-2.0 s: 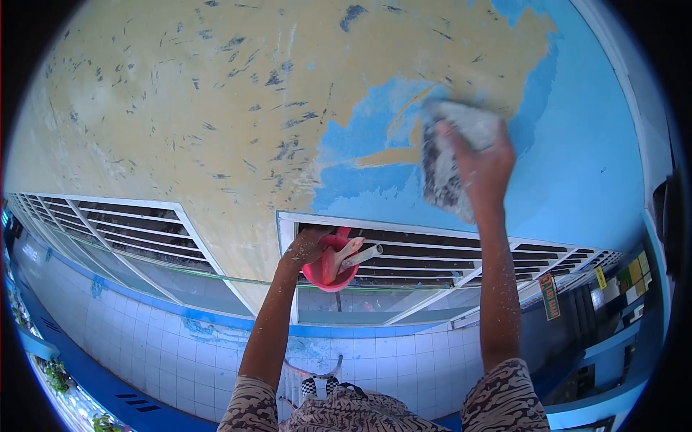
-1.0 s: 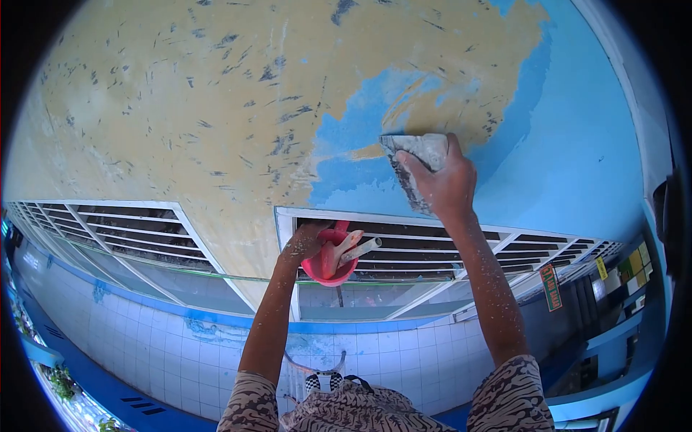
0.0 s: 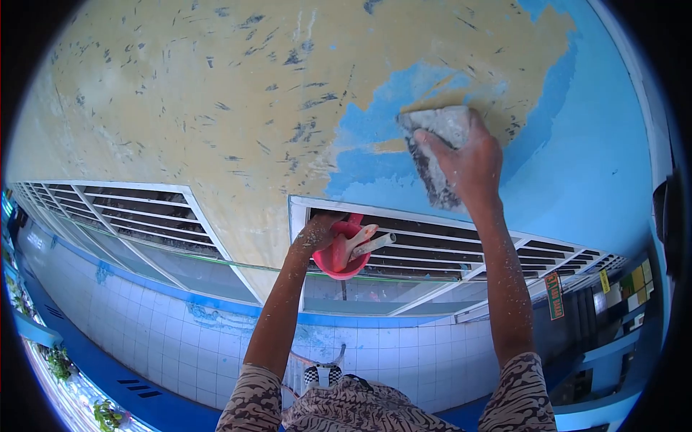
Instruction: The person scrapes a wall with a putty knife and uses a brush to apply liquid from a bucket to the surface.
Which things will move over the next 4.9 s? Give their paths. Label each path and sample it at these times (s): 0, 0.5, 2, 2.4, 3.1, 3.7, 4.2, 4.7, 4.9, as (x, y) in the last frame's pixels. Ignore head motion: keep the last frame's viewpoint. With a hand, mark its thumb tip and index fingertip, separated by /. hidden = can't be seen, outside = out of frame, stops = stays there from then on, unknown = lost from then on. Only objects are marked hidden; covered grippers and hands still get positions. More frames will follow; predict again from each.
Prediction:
wide metal putty knife: (437, 149) (444, 136) (441, 126) (437, 136) (413, 158) (456, 134) (480, 105) (442, 84) (447, 79)
right hand: (430, 128)/(457, 114) (429, 110)/(447, 101) (411, 116)/(437, 103) (424, 122)/(455, 111) (412, 140)/(433, 123) (456, 97)/(477, 90) (456, 77)/(488, 69) (428, 71)/(467, 44) (427, 66)/(461, 41)

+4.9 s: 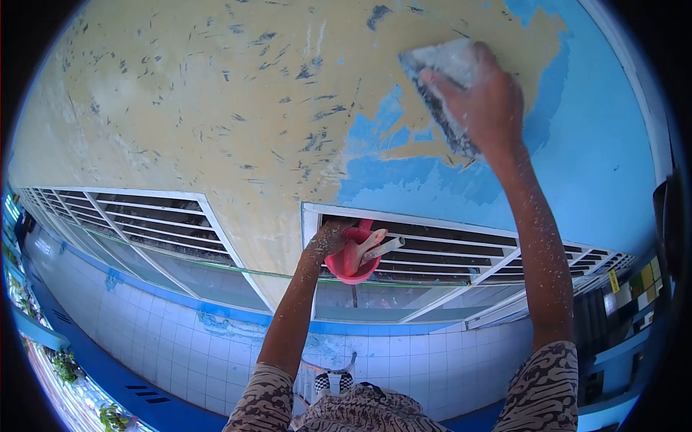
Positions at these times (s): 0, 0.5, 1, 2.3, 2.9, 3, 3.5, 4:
wide metal putty knife: (446, 89) (408, 121) (426, 126) (431, 358) (415, 398) (414, 392) (453, 301) (420, 187)
right hand: (426, 77)/(456, 51) (405, 125)/(431, 104) (421, 107)/(451, 98) (439, 347)/(441, 343) (426, 391)/(426, 396) (425, 383)/(424, 390) (466, 295)/(472, 289) (438, 177)/(445, 176)

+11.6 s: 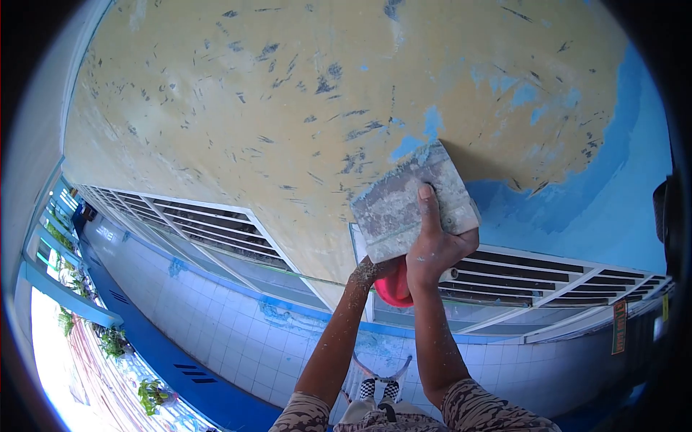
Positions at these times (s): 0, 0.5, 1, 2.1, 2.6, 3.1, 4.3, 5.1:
wide metal putty knife: (413, 202) (413, 197) (411, 186) (428, 169) (446, 186) (441, 162) (438, 180) (452, 191)
right hand: (422, 185)/(437, 180) (424, 181)/(439, 176) (427, 175)/(444, 171) (445, 153)/(467, 145) (461, 153)/(481, 146) (454, 139)/(481, 126) (453, 163)/(471, 156) (465, 163)/(481, 158)

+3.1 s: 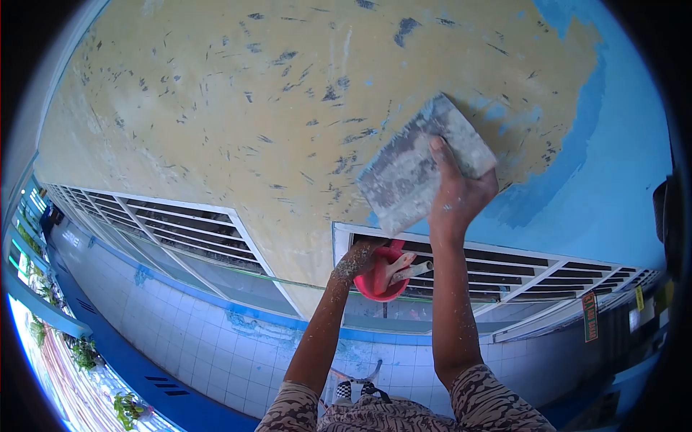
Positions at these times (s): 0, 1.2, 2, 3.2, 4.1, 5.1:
wide metal putty knife: (426, 164) (421, 180) (434, 188) (459, 257) (426, 411) (441, 385)
small pink bucket with brushes: (382, 274) (382, 274) (382, 274) (382, 274) (382, 274) (378, 294)
left hand: (376, 258)/(389, 241) (377, 258)/(386, 243) (376, 256)/(386, 241) (381, 258)/(389, 237) (377, 258)/(391, 236) (375, 275)/(390, 263)
right hand: (439, 146)/(459, 136) (435, 166)/(449, 160) (445, 165)/(457, 162) (485, 235)/(494, 223) (439, 418)/(441, 417) (454, 380)/(455, 375)

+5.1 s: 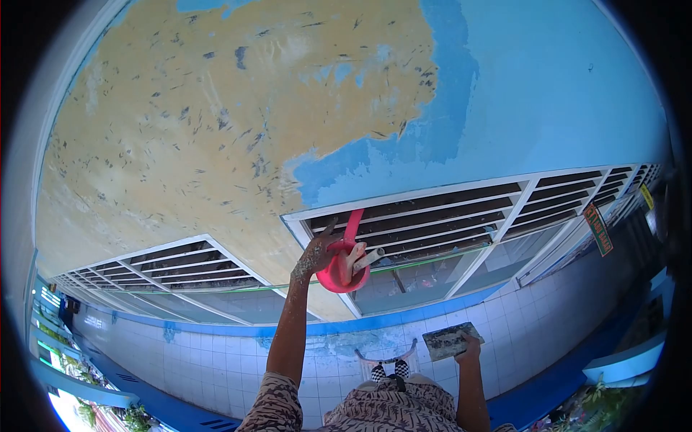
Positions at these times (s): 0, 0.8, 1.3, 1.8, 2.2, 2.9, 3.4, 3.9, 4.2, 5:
wide metal putty knife: (452, 341) (455, 304) (437, 245) (388, 117) (387, 115) (372, 103) (362, 111) (359, 108) (358, 106) (359, 101)
small pink bucket with brushes: (343, 267) (372, 241) stops
left hand: (336, 251)/(345, 236) (363, 229)/(368, 211) (369, 227)/(372, 210) (369, 234)/(371, 215) stops
right hand: (463, 333)/(464, 328) (466, 304)/(469, 289) (450, 246)/(452, 223) (383, 108)/(402, 98) (380, 108)/(401, 96) (371, 98)/(393, 89) (357, 100)/(379, 89) (352, 89)/(374, 79) stops

